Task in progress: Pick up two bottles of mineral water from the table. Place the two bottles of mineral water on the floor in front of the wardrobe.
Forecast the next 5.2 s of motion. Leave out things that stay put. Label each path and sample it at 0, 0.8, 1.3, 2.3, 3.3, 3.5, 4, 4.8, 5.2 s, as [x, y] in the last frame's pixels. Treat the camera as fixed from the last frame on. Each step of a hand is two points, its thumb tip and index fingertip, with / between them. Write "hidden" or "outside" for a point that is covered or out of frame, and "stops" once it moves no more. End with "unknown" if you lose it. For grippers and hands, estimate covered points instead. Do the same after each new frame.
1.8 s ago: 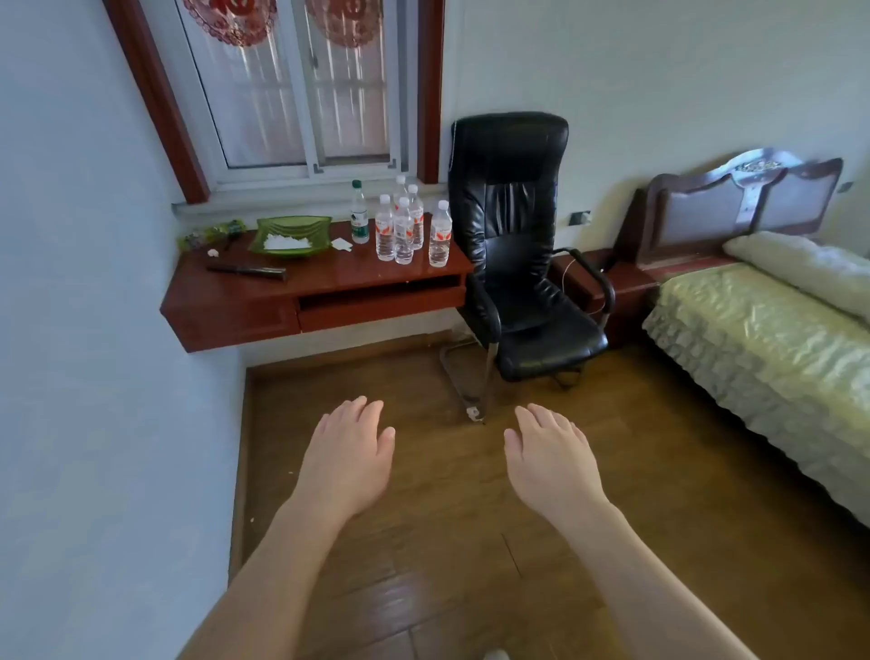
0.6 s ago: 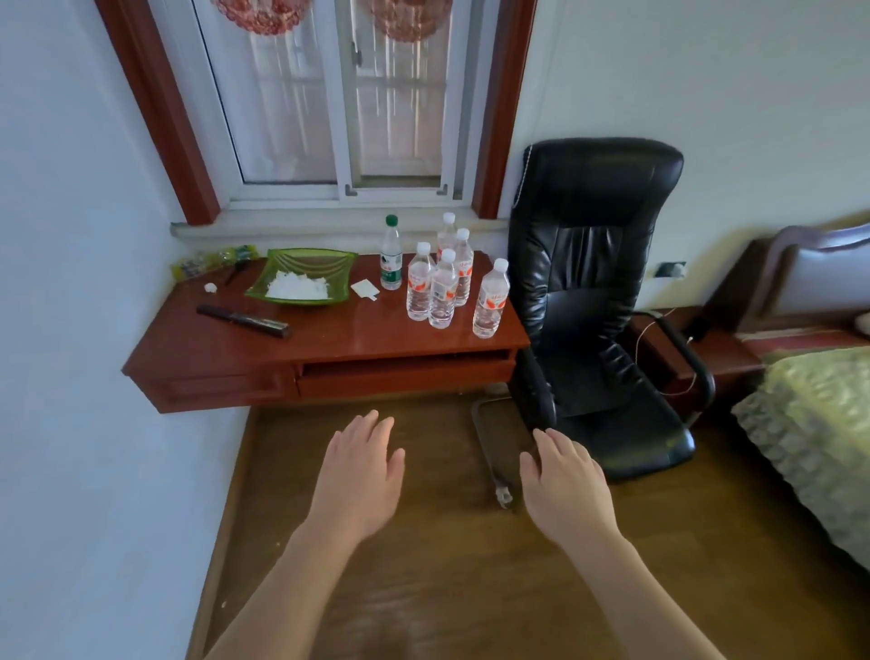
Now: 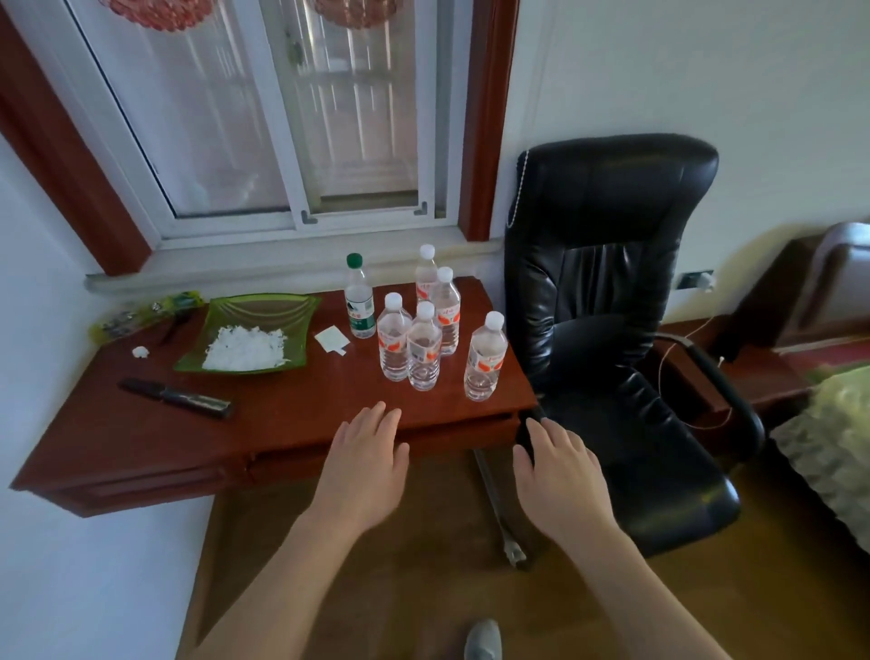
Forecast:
clear water bottle with red label and white cap: [424, 350] [424, 350] [428, 353] [439, 351] [648, 593] outside outside hidden hidden
clear water bottle with red label and white cap: [484, 358] [484, 358] [481, 359] [503, 365] outside outside outside hidden hidden
left hand: [407, 435]/[398, 397] [440, 305]/[433, 279] [439, 316]/[433, 308] [453, 313]/[452, 296] [710, 586]/[721, 555] outside outside unknown
right hand: [516, 439]/[530, 411] [489, 305]/[497, 292] [478, 321]/[487, 317] [504, 321]/[512, 308] outside outside unknown

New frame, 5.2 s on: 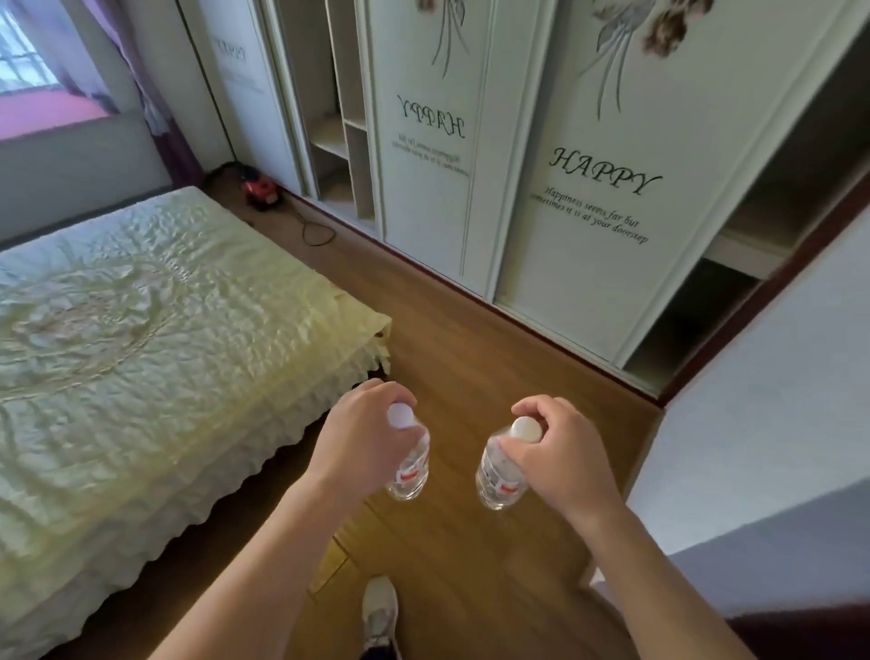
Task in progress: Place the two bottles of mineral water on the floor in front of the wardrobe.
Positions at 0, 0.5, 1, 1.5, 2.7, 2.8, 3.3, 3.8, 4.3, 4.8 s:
clear water bottle with red label and white cap: [409, 463] [476, 344] [545, 301] [595, 279] [602, 381] stops
clear water bottle with red label and white cap: [503, 471] [545, 376] [602, 332] [640, 309] [617, 398] stops
left hand: [418, 424]/[416, 402] [491, 298]/[495, 285] [567, 253]/[570, 242] [618, 233]/[621, 226] [612, 364]/[615, 360] [612, 367]/[614, 363] [608, 371]/[611, 368] [609, 364]/[615, 359] [624, 328]/[629, 320] [656, 238]/[658, 230]
right hand: [499, 435]/[512, 413] [549, 316]/[567, 304] [613, 272]/[630, 264] [654, 252]/[667, 250] [625, 372]/[630, 374] [623, 374]/[627, 376] [616, 379]/[622, 379] [623, 373]/[633, 370] [642, 338]/[653, 339] [686, 254]/[702, 258]

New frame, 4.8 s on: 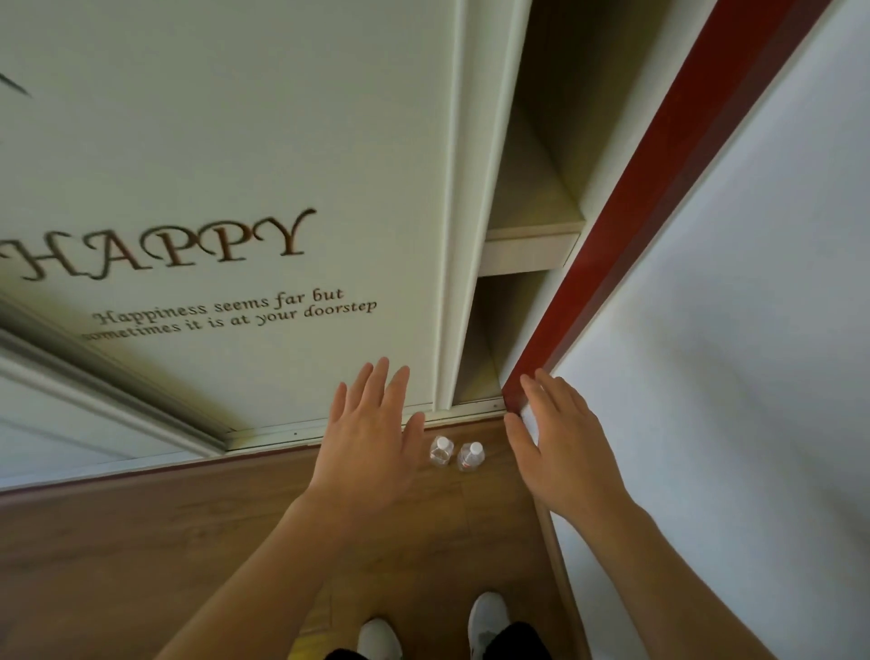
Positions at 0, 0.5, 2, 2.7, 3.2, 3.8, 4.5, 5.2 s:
left hand: [419, 405]/[402, 357] [322, 399]/[292, 318] unknown
right hand: [503, 415]/[519, 369] [561, 407]/[567, 342] unknown

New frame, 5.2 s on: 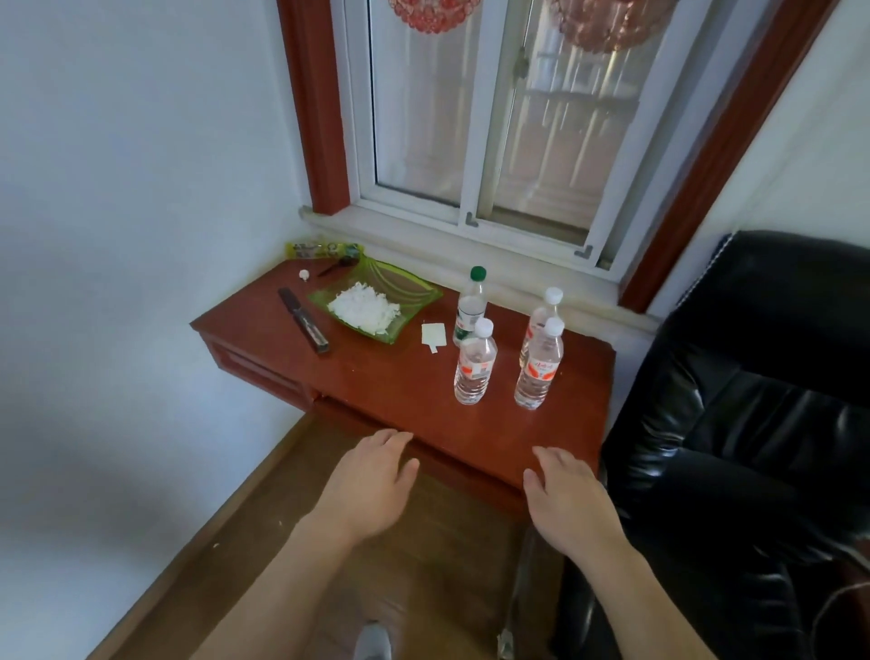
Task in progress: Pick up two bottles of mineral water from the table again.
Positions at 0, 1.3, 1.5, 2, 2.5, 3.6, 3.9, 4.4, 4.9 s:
clear water bottle with red label and white cap: [474, 363] [477, 367] [475, 368] [466, 370] [458, 405] outside hidden hidden hidden
clear water bottle with red label and white cap: [538, 366] [536, 372] [535, 374] [537, 400] [540, 441] outside hidden hidden hidden
left hand: [417, 452]/[413, 419] [495, 336]/[490, 329] [491, 335]/[486, 333] [481, 329]/[479, 326] [486, 364]/[496, 352] outside unknown
right hand: [528, 461]/[536, 439] [544, 327]/[548, 324] [547, 337]/[549, 331] [543, 357]/[546, 347] [552, 399]/[566, 381] unknown

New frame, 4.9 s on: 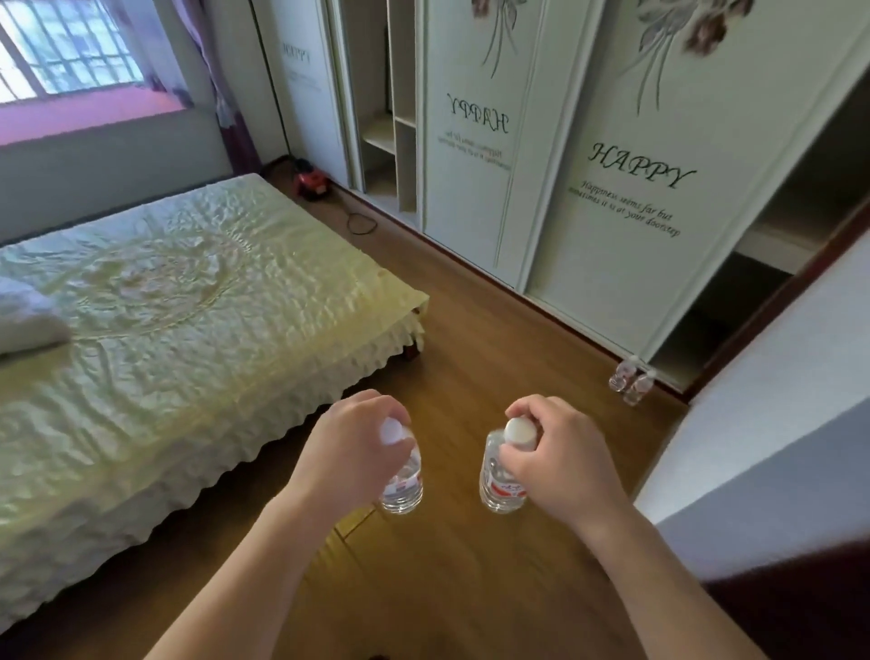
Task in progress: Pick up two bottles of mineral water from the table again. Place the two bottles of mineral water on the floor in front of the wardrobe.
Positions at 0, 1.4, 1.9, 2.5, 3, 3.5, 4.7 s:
clear water bottle with red label and white cap: [401, 475] [552, 258] [597, 241] [609, 274] [592, 335] [587, 359] [594, 351]
clear water bottle with red label and white cap: [506, 469] [601, 280] [626, 267] [632, 295] [612, 350] [601, 371] [605, 360]
left hand: [410, 434]/[411, 423] [575, 204]/[580, 200] [617, 192]/[622, 190] [631, 237]/[633, 235] [604, 311]/[606, 309] [597, 338]/[599, 336] [610, 327]/[610, 327]
right hand: [510, 447]/[506, 420] [609, 227]/[617, 217] [635, 218]/[645, 211] [642, 254]/[648, 253] [618, 324]/[622, 321] [609, 348]/[612, 345] [618, 333]/[625, 334]

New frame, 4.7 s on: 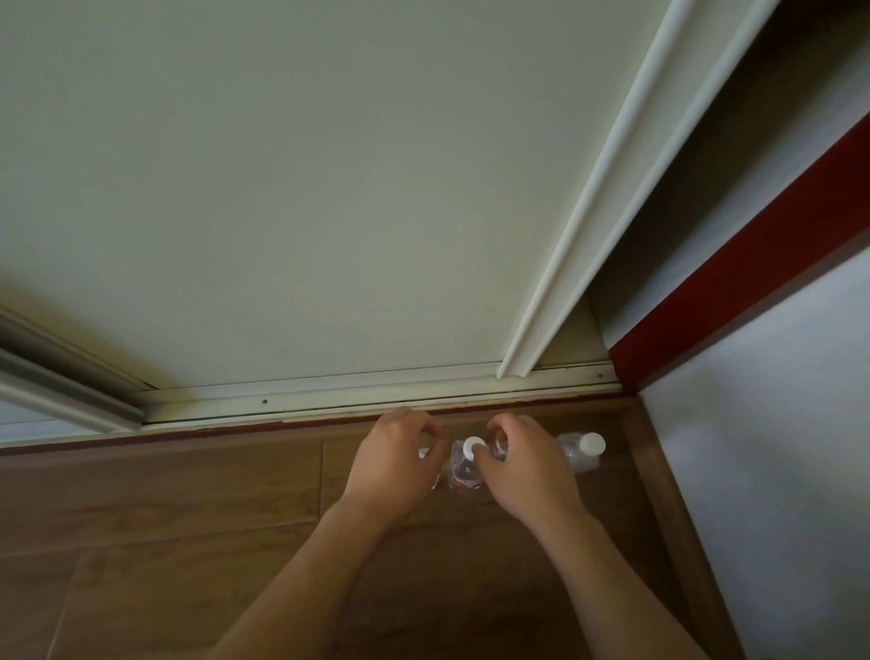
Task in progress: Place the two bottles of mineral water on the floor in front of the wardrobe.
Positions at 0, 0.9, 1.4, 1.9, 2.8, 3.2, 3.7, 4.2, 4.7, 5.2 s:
clear water bottle with red label and white cap: [430, 463] [419, 478] [419, 478] [419, 478] [419, 478] hidden hidden hidden hidden hidden

